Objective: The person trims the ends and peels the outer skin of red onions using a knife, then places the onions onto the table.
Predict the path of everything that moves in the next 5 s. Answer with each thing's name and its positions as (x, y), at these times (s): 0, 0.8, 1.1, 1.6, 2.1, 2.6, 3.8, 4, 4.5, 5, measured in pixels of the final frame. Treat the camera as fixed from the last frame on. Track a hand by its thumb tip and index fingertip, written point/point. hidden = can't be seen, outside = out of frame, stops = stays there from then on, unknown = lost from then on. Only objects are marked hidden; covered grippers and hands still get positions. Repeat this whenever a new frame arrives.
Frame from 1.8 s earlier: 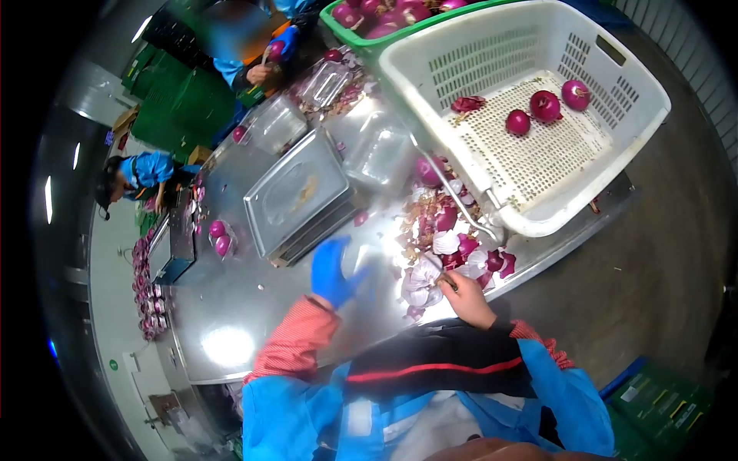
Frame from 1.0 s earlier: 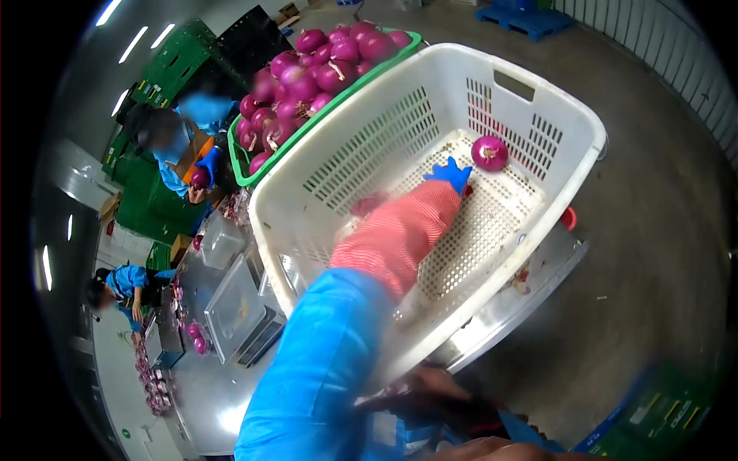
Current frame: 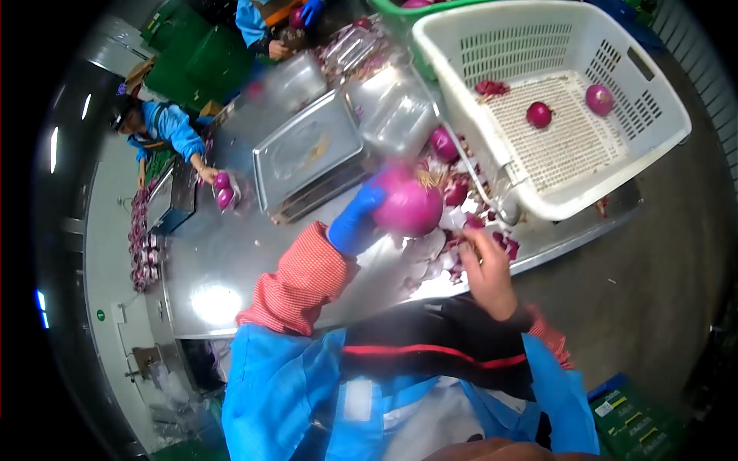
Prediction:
large red onion: (407, 201) (382, 252) (387, 241) (414, 235) (398, 260) (396, 244) (325, 185) (296, 167) (291, 173) (298, 164)
curved paring knife: hidden hidden (412, 242) (452, 225) (414, 255) (438, 240) (433, 232) (435, 240) (436, 250) (434, 259)
left hand: (378, 192)/(408, 168) (359, 253)/(387, 223) (392, 254)/(383, 211) (398, 255)/(398, 212) (380, 268)/(405, 232) (389, 263)/(385, 212) (337, 204)/(314, 164) (298, 182)/(291, 145) (272, 163)/(251, 147) (303, 180)/(295, 143)
right hand: (461, 251)/(460, 235) (457, 250)/(454, 229) (433, 254)/(429, 234) (443, 235)/(430, 227) (436, 247)/(428, 234) (434, 253)/(427, 239) (420, 250)/(425, 237) (422, 259)/(423, 251) (427, 267)/(426, 263) (425, 277)/(425, 274)

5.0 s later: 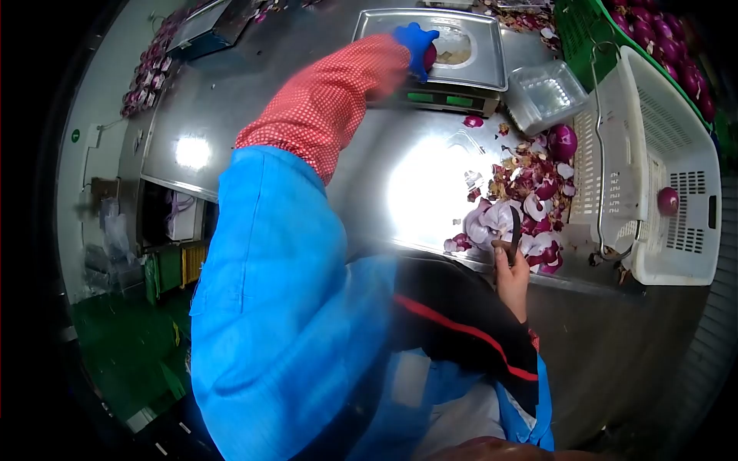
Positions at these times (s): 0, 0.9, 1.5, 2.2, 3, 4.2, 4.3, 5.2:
large red onion: (424, 55) hidden hidden hidden hidden (429, 172) stops
large red onion: (668, 202) (668, 202) (668, 202) (668, 203) (606, 184) (548, 200) (551, 208) (517, 234)
curved paring knife: (514, 239) (516, 239) hidden hidden hidden hidden (578, 225) hidden
left hand: (422, 74)/(436, 34) (466, 167)/(465, 131) (680, 213)/(694, 204) (666, 216)/(674, 197) (621, 163)/(618, 166) (551, 195)/(536, 155) (541, 214)/(533, 160) (513, 248)/(530, 206)
right hand: (498, 250)/(495, 246) (510, 245)/(510, 242) (569, 278)/(562, 272) (548, 269)/(545, 258) (591, 257)/(598, 241) (548, 233)/(576, 203) (560, 233)/(563, 204) (539, 240)/(544, 223)

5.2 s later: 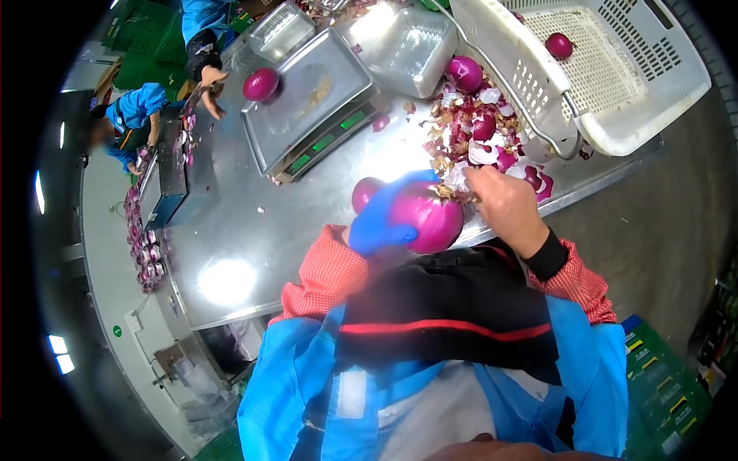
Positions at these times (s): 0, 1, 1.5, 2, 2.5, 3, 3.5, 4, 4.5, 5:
large red onion: (426, 218) (422, 202) (403, 182) (289, 109) (287, 125) stops
curved paring knife: hidden (490, 142) (489, 150) (486, 172) (466, 174) (479, 180) (478, 184) (497, 178) (489, 185) (444, 186)
clear plastic tray: hidden hidden hidden hidden hidden hidden (388, 53) (403, 38) (273, 102) (243, 207)
left hand: (420, 238)/(435, 176) (421, 227)/(426, 159) (399, 198)/(399, 145) (304, 105)/(265, 103) (296, 159)/(263, 149) (408, 192)/(402, 167) (437, 90)/(412, 65) (431, 73)/(422, 69) (268, 120)/(268, 124) (283, 139)/(241, 117)
right hand: (483, 192)/(472, 175) (452, 179)/(453, 171) (474, 168)/(479, 170) (469, 194)/(471, 196) (455, 197)/(461, 206) (470, 201)/(475, 210) (468, 204)/(472, 215) (486, 196)/(490, 205) (478, 202)/(481, 210) (437, 207)/(442, 212)

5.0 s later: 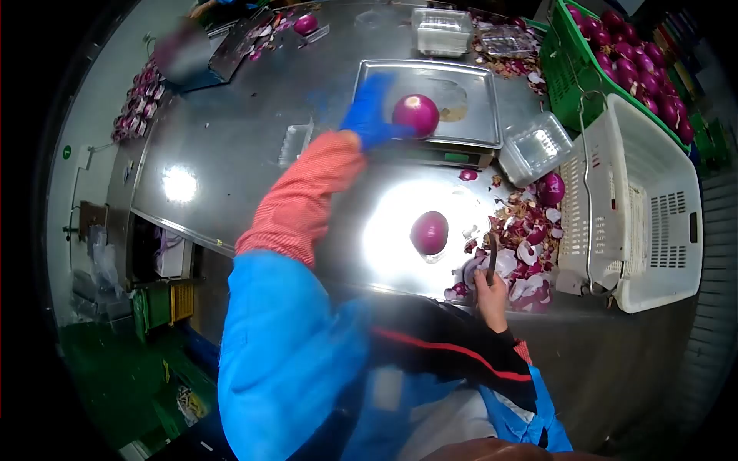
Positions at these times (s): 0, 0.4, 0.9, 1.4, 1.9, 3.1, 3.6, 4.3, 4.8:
large red onion: (415, 116) (383, 101) (279, 148) stops
small dark red onion: (617, 211) (617, 211) (617, 211) (617, 211) (616, 215) (533, 259) (524, 269) (525, 259) (530, 262)
curved paring knife: (491, 260) (486, 255) (475, 245) hidden hidden (548, 281) (543, 278) (543, 307) (555, 274)
left hand: (410, 128)/(392, 75) (395, 119)/(374, 82) (283, 145)/(259, 134) (550, 60)/(563, 33) (618, 222)/(623, 208) (539, 288)/(550, 244) (531, 300)/(543, 246) (534, 279)/(543, 236) (532, 288)/(542, 239)
right hand: (476, 272)/(475, 278) (470, 264)/(468, 272) (461, 256)/(461, 264) (499, 283)/(503, 274) (539, 310)/(535, 300) (552, 295)/(566, 280) (546, 292)/(562, 271) (532, 299)/(533, 289) (550, 277)/(536, 273)

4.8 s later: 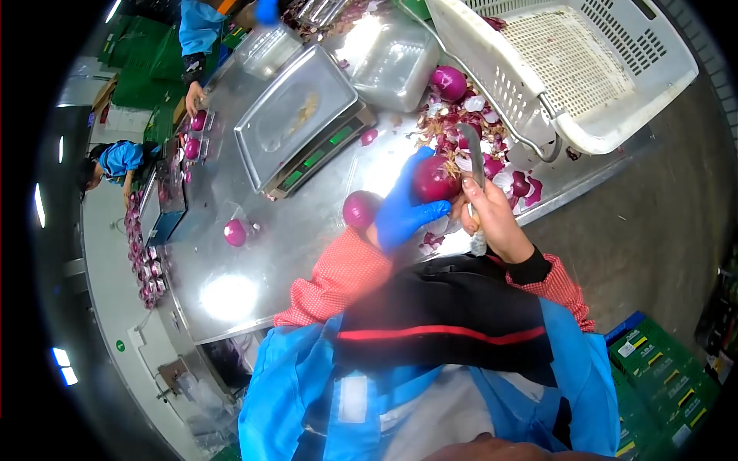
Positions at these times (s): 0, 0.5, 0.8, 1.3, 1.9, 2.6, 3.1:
small dark red onion: (437, 180) (434, 203) (431, 214) (435, 189) (436, 193) (317, 212) hidden
curved paring knife: (476, 171) (453, 196) (486, 171) (462, 191) (491, 176) (409, 249) hidden
left hand: (448, 207)/(429, 149) (437, 221)/(437, 172) (433, 238)/(442, 178) (453, 219)/(427, 157) (436, 206)/(442, 170) (327, 218)/(302, 201) (370, 96)/(371, 77)
right hand: (466, 180)/(455, 185) (482, 195)/(471, 173) (507, 183)/(500, 158) (465, 196)/(472, 181) (476, 175)/(491, 174) (426, 244)/(423, 238) (584, 166)/(595, 152)

